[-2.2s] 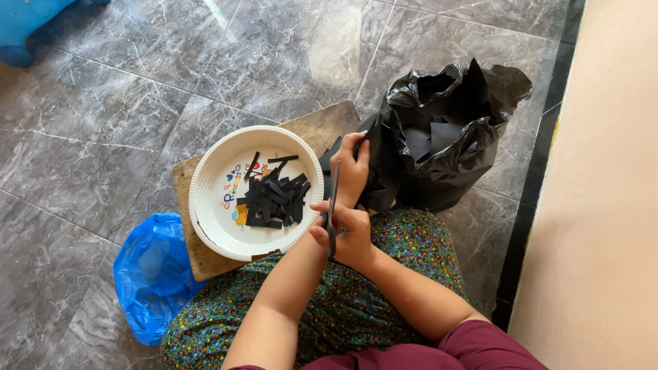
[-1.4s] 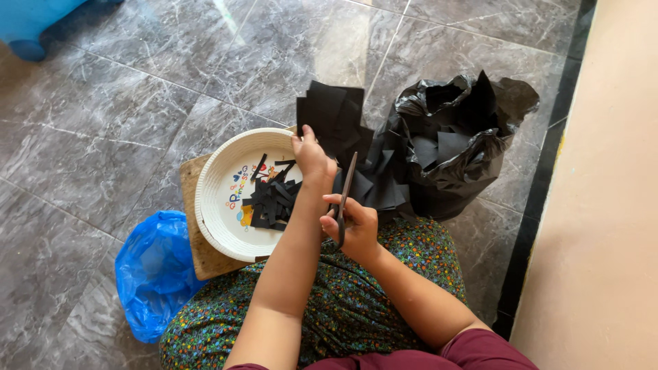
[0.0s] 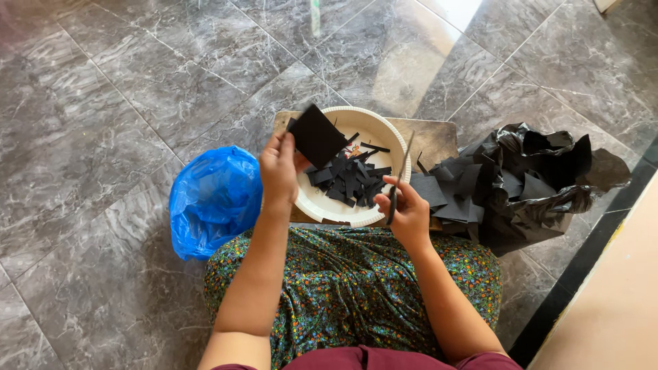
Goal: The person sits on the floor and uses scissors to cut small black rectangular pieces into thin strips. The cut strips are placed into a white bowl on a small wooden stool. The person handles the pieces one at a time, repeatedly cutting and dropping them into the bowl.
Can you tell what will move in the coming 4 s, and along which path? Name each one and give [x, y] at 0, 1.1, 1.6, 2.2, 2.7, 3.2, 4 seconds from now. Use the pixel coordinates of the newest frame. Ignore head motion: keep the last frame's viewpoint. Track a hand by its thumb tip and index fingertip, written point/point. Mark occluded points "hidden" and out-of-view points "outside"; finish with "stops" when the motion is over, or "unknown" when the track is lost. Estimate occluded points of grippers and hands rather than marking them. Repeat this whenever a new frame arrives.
black-handled scissors: [399, 182] [362, 202] [367, 199] [367, 195] [367, 191] [360, 205] [366, 198]
bunch of black rectangular pieces: [300, 134] [284, 153] stops
black rectangular piece: [319, 136] [320, 162] [330, 168] [334, 169] [336, 170] [318, 162] [341, 173]
left hand: [287, 136]/[296, 132] [312, 177]/[322, 172] [321, 180]/[329, 173] [325, 180]/[333, 173] [328, 180]/[337, 177] [315, 174]/[322, 170] [335, 183]/[340, 179]
right hand: [378, 196]/[385, 179] [353, 228]/[353, 198] [357, 223]/[356, 195] [359, 219]/[356, 196] [357, 213]/[358, 196] [354, 229]/[350, 198] [356, 218]/[354, 194]

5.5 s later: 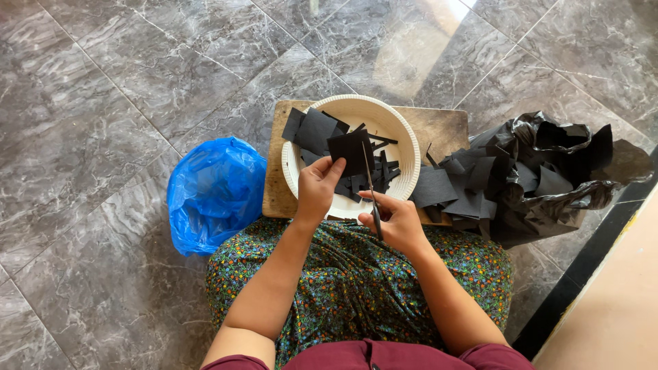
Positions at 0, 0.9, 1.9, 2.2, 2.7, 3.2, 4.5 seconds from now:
black rectangular piece: [350, 152] [333, 147] [366, 167] [360, 164] [344, 150] [350, 154] [339, 148]
left hand: [343, 161]/[348, 162] [328, 156]/[334, 155] [358, 173]/[362, 174] [356, 170]/[360, 170] [345, 163]/[345, 157] [351, 167]/[352, 161] [339, 164]/[338, 159]
right hand: [361, 217]/[362, 194] [362, 224]/[362, 192] [363, 214]/[364, 191] [364, 209]/[364, 193] [355, 228]/[361, 191] [356, 221]/[362, 194] [353, 232]/[360, 189]

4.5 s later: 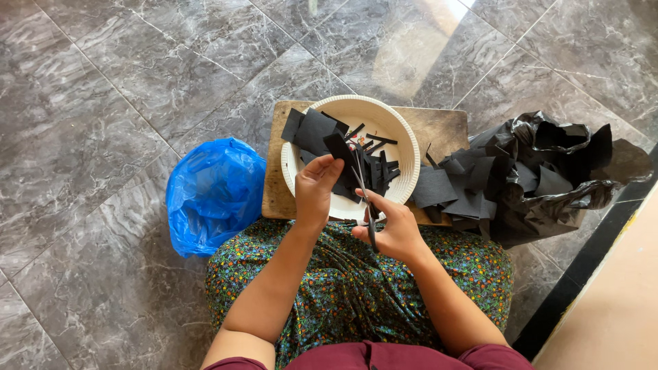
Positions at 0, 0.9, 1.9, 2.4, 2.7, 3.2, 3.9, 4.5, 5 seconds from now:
black-handled scissors: [366, 201] [369, 196] [395, 182] [392, 183] [392, 185] [381, 200] [381, 196] [383, 192] [377, 205]
black rectangular piece: [338, 148] [356, 163] hidden hidden hidden hidden hidden hidden hidden
black rectangular piece: [292, 124] [292, 124] [292, 124] [298, 117] [291, 123] [353, 152] [359, 156] [361, 161] [352, 152]
left hand: [338, 164]/[337, 158] [360, 172]/[361, 172] [306, 141]/[280, 123] [292, 126]/[286, 126] [281, 123]/[279, 124] [345, 154]/[344, 144] [351, 159]/[349, 150] [354, 161]/[353, 151] [346, 154]/[346, 145]
right hand: [353, 232]/[359, 189] [355, 222]/[365, 192] [379, 200]/[383, 181] [375, 202]/[380, 183] [373, 205]/[379, 183] [366, 221]/[370, 188] [367, 218]/[370, 191] [368, 212]/[371, 193] [364, 227]/[366, 194]

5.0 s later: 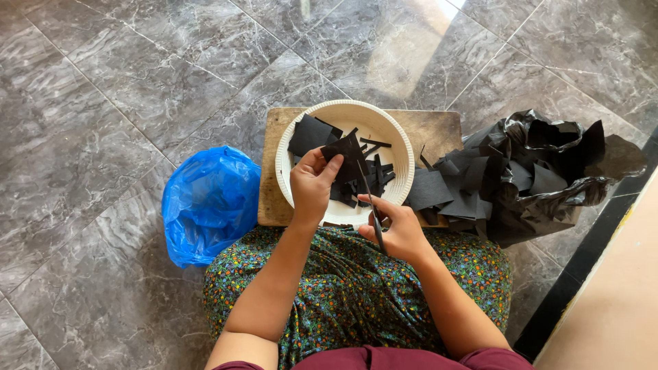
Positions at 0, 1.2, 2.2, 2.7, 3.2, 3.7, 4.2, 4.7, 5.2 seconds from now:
black-handled scissors: [372, 208] [374, 194] [376, 197] [382, 194] [414, 179] [411, 173] [367, 197] [369, 196] [375, 194]
black rectangular piece: [344, 156] [354, 161] [356, 167] [350, 165] [367, 197] [356, 172] [333, 149] [348, 154] [363, 168]
left hand: [339, 158]/[339, 149] [349, 165]/[352, 159] [351, 167]/[355, 172] [344, 165]/[348, 169] [362, 195]/[362, 199] [347, 172]/[349, 178] [333, 158]/[337, 155] [347, 165]/[352, 162] [357, 174]/[362, 171]
right hand: [360, 230]/[361, 197] [361, 217]/[364, 197] [364, 215]/[362, 201] [376, 209]/[363, 199] [388, 196]/[398, 174] [389, 184]/[398, 169] [356, 222]/[363, 180] [357, 219]/[361, 190] [363, 216]/[365, 190]

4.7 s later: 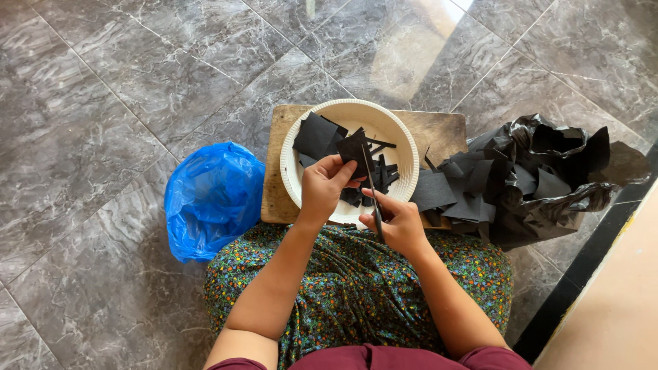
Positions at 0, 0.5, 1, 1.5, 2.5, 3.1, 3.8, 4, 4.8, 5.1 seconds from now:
black-handled scissors: [373, 194] [379, 193] [378, 194] [371, 196] [378, 194] [371, 197] [374, 194] [374, 191] [394, 182] [393, 183]
black rectangular piece: [354, 152] [368, 166] [354, 154] [357, 156] [355, 155] [359, 155] [368, 169] [366, 163] hidden hidden
left hand: [352, 163]/[357, 160] [362, 172]/[367, 169] [351, 161]/[354, 157] [356, 166]/[356, 163] [354, 165]/[355, 160] [356, 166]/[356, 162] [364, 170]/[365, 168] [364, 166]/[364, 165] [330, 157]/[304, 138] [315, 144]/[307, 136]
right hand: [361, 217]/[365, 189] [366, 214]/[370, 188] [366, 215]/[366, 188] [358, 218]/[364, 188] [364, 219]/[366, 189] [358, 221]/[363, 189] [360, 218]/[364, 189] [361, 213]/[364, 192] [377, 203]/[380, 182] [376, 204]/[380, 183]

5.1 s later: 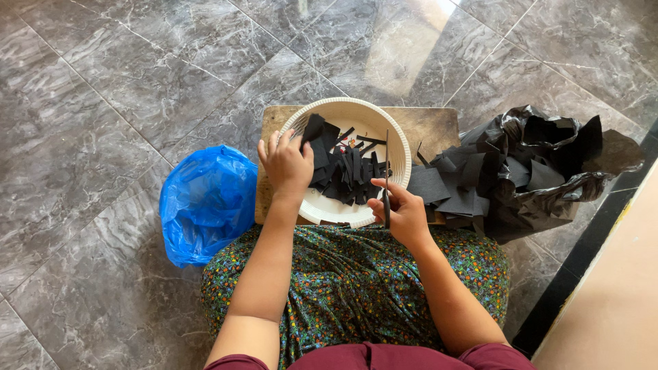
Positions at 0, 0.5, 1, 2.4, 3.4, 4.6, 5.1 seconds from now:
black-handled scissors: [387, 181] [379, 182] [389, 176] [399, 178] [420, 170] [377, 190] [381, 192]
bunch of black rectangular pieces: [318, 134] [311, 128] [308, 124] stops
black rectangular piece: [313, 127] [306, 124] [321, 123] [366, 184] [369, 190] [344, 155] [353, 168]
left hand: [308, 144]/[300, 137] [295, 137]/[293, 126] [296, 137]/[296, 127] [358, 188]/[361, 175] [359, 184]/[360, 177] [335, 161]/[338, 157] [344, 171]/[349, 163]
right hand: [370, 202]/[374, 181] [365, 204]/[369, 187] [373, 195]/[379, 175] [383, 194]/[393, 174] [393, 187]/[403, 170] [367, 213]/[369, 186] [367, 210]/[371, 195]

